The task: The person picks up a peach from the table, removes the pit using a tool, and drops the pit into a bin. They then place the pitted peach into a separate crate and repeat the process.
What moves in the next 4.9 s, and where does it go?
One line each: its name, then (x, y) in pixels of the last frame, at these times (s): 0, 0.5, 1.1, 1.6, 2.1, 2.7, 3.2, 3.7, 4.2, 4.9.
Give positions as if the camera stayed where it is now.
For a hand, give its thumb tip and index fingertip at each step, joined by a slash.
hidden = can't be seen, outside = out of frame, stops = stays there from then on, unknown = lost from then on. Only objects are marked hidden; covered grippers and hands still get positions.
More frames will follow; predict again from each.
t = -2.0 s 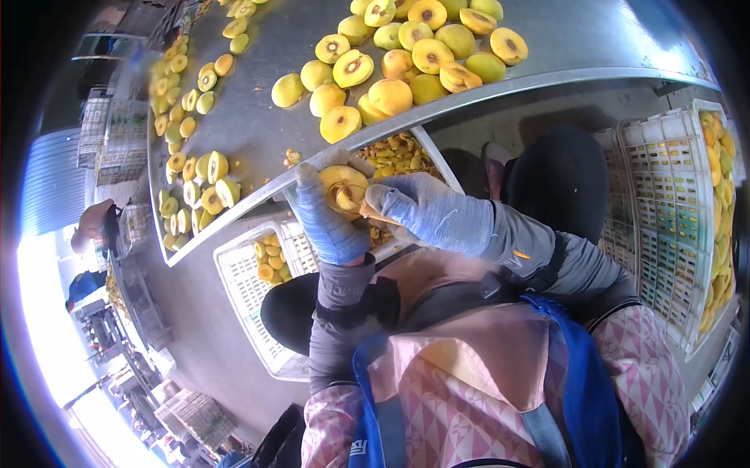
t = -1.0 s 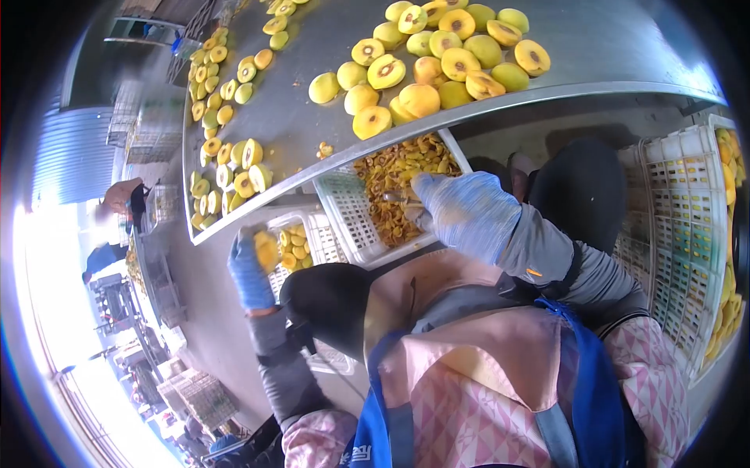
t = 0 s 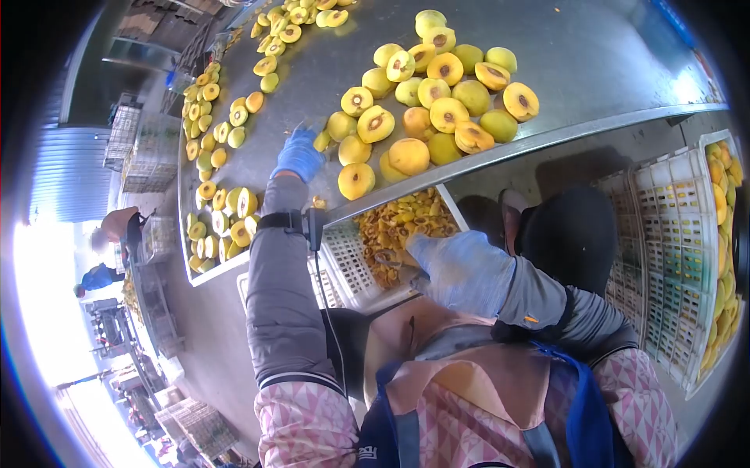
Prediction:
pitting tool with wooden handle: (398, 261) (391, 231) (405, 201) (382, 239) (382, 240) (386, 252) (389, 252) (391, 258) (394, 259) (391, 252)
yellow peach half: (319, 140) (346, 212) (385, 216) (355, 235) (362, 238) (371, 243) (375, 246) (380, 244) (377, 243) (373, 245)
left hand: (319, 146)/(317, 121) (310, 213)/(350, 180) (395, 240)/(376, 189) (315, 223)/(339, 200) (337, 233)/(340, 210) (331, 228)/(356, 211) (344, 223)/(376, 212) (375, 239)/(384, 219) (377, 240)/(373, 217) (340, 237)/(364, 209)
right hand: (413, 278)/(423, 255) (388, 247)/(393, 233) (401, 219)/(402, 184) (381, 260)/(395, 238) (382, 261)/(398, 242) (386, 272)/(399, 248) (390, 276)/(399, 247) (386, 277)/(390, 283) (390, 257)/(401, 282) (383, 258)/(387, 259)

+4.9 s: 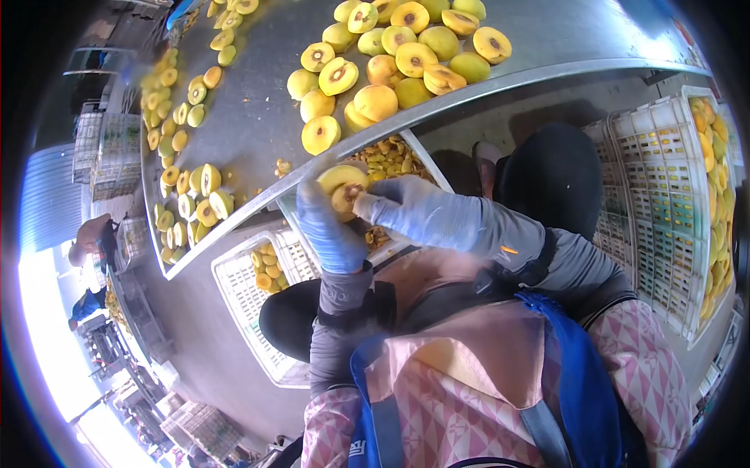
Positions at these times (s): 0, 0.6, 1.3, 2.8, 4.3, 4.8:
pitting tool with wooden handle: (363, 201) (373, 220) (373, 197) (353, 188) (359, 200) (355, 210)
yellow peach half: (342, 191) (234, 305) hidden hidden hidden hidden
orange-yellow peach half: (318, 105) (318, 105) (308, 98) (331, 190) (353, 191) (333, 234)
left hand: (304, 188)/(330, 157) (228, 289)/(228, 288) (321, 99)/(297, 89) (293, 183)/(315, 158) (330, 169)/(351, 163) (280, 204)/(328, 189)
right hand: (355, 207)/(360, 211) (381, 235)/(401, 219) (394, 222)/(404, 198) (353, 212)/(371, 189) (358, 206)/(361, 217) (352, 236)/(354, 198)

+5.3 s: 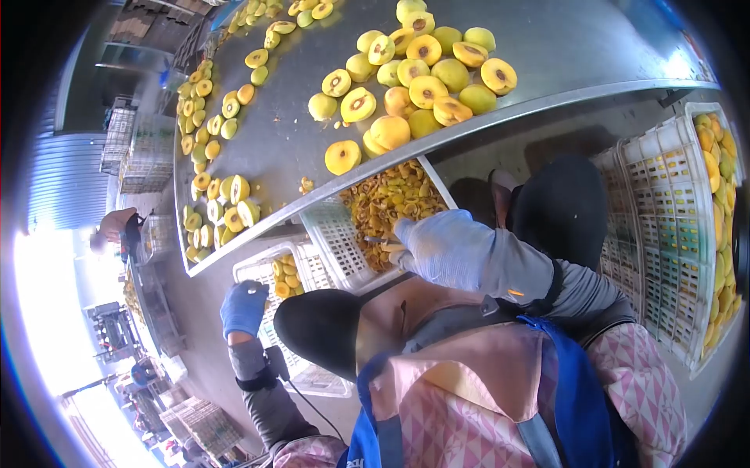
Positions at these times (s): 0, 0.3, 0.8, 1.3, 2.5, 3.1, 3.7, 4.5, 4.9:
pitting tool with wooden handle: (386, 243) (382, 215) (404, 144) (361, 261) (361, 227) (368, 219) (372, 226) (369, 222) (371, 234)
yellow peach half: (357, 105) (357, 105) (356, 158) (341, 208) (347, 218) (350, 212) (356, 211) (360, 208) (349, 217)
left hand: (262, 291)/(256, 289) (325, 124)/(314, 109) (360, 149)/(356, 130) (294, 192)/(332, 182) (311, 196)/(344, 189) (306, 191)/(345, 176) (334, 201)/(352, 189) (339, 192)/(350, 183) (310, 202)/(349, 188)
right hand: (401, 257)/(414, 237) (392, 236)/(406, 213) (388, 171)/(404, 143) (359, 271)/(363, 246) (368, 247)/(376, 221) (366, 241)/(379, 220) (370, 246)/(379, 232) (371, 229)/(384, 221) (373, 234)/(378, 240)

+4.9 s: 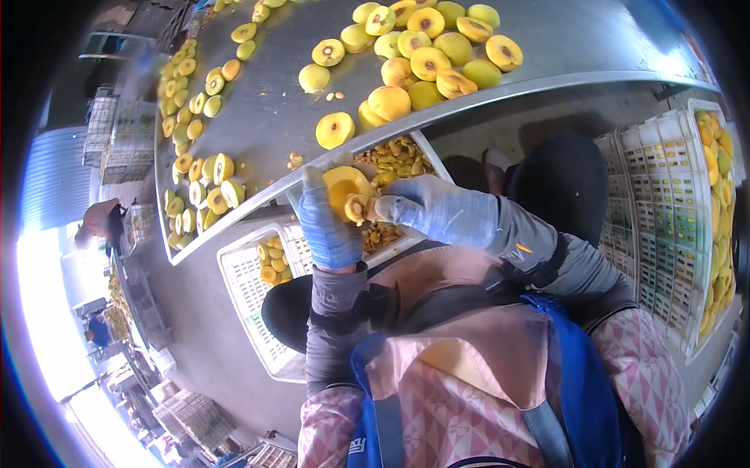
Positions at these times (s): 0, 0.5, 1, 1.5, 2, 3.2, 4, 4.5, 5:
pitting tool with wooden handle: (373, 209) (382, 227) (384, 199) (370, 173) (371, 157) (368, 182) (369, 188) (374, 201) (374, 198)
yellow peach half: (347, 192) (238, 284) hidden hidden hidden hidden hidden hidden hidden
yellow-green peach half: (314, 78) (314, 78) (317, 69) (321, 154) (343, 149) (350, 171) (350, 173) (355, 186) (359, 174)
left hand: (304, 175)/(347, 160) (234, 273)/(234, 263) (318, 69)/(299, 54) (284, 147)/(321, 129) (301, 161)/(315, 127) (314, 168)/(338, 141) (307, 165)/(344, 143) (314, 162)/(354, 160) (326, 168)/(341, 146)
right hand: (376, 210)/(379, 217) (403, 240)/(411, 217) (401, 219)/(406, 194) (372, 197)/(388, 174) (364, 178)/(376, 163) (369, 210)/(377, 173) (368, 212)/(386, 188) (369, 223)/(376, 196) (369, 219)/(379, 198)

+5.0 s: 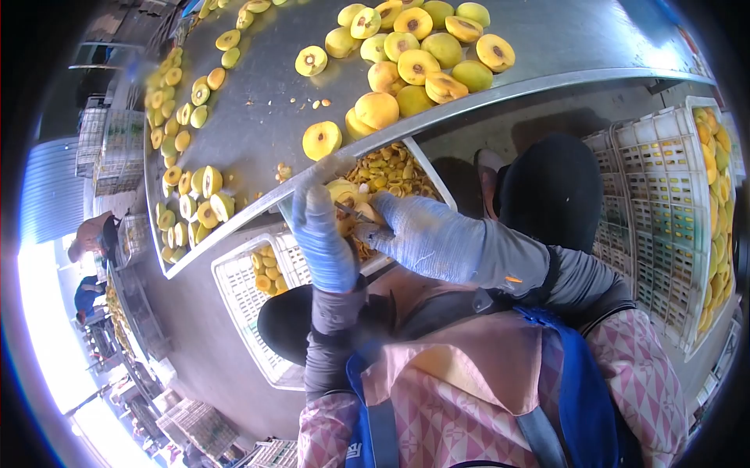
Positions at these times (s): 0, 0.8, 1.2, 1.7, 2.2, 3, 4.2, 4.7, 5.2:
pitting tool with wooden handle: (363, 213) (369, 222) (364, 233) (372, 252) (385, 241) (388, 179) (353, 208) (349, 217) (353, 226)
yellow-green peach half: (343, 200) (362, 208) (356, 221) (310, 250) (238, 312) hidden hidden hidden hidden
yellow peach half: (311, 61) (311, 61) (311, 61) (311, 61) (311, 61) (303, 106) (325, 211) (328, 217) (332, 221)
left hand: (311, 188)/(327, 161) (356, 192)/(365, 186) (340, 198)/(359, 196) (254, 231)/(310, 216) (225, 279)/(221, 272) (309, 104)/(311, 92) (294, 203)/(312, 180) (296, 214)/(311, 190) (290, 213)/(313, 190)
right hand: (359, 236)/(369, 212) (369, 235)/(369, 232) (366, 247)/(373, 252) (370, 247)/(372, 261) (392, 255)/(405, 234) (387, 207)/(398, 177) (354, 231)/(371, 212) (350, 239)/(368, 217) (353, 252)/(365, 230)

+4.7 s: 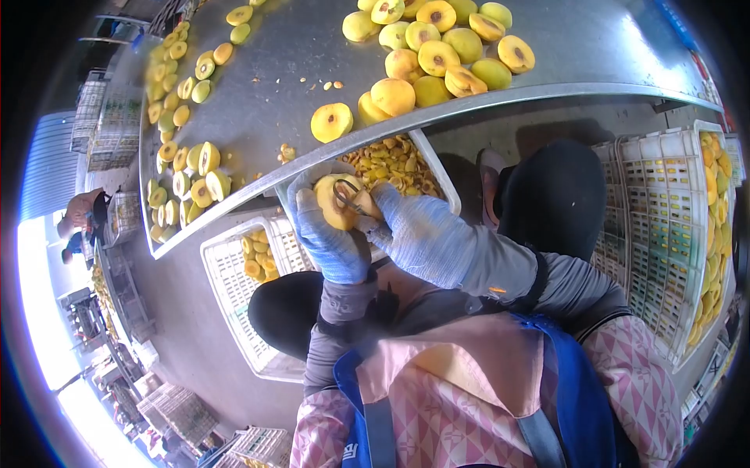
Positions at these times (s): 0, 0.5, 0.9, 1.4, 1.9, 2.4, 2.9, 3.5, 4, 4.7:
pitting tool with wooden handle: (360, 202) (363, 212) (362, 216) (363, 211) (369, 210) (370, 223) (377, 228) (400, 194) (398, 170) (374, 178)
yellow peach half: (340, 200) (342, 205) (344, 207) (349, 198) (350, 197) (360, 206) (249, 262) hidden hidden hidden
yellow-green peach half: (360, 27) (360, 27) (360, 27) (360, 27) (360, 27) (360, 27) (360, 27) (361, 23) (312, 87) (349, 173)
left hand: (305, 195)/(322, 171) (296, 194)/(322, 172) (297, 188)/(332, 175) (314, 187)/(337, 170) (326, 184)/(334, 172) (328, 187)/(350, 179) (224, 247)/(245, 230) (353, 28)/outside (268, 70)/(314, 59) (293, 149)/(344, 132)
right hand: (359, 226)/(379, 205) (362, 240)/(375, 218) (362, 237)/(368, 222) (362, 228)/(369, 218) (376, 229)/(390, 206) (372, 228)/(373, 231) (393, 243)/(399, 218) (406, 215)/(418, 191) (407, 202)/(414, 173) (374, 204)/(393, 183)

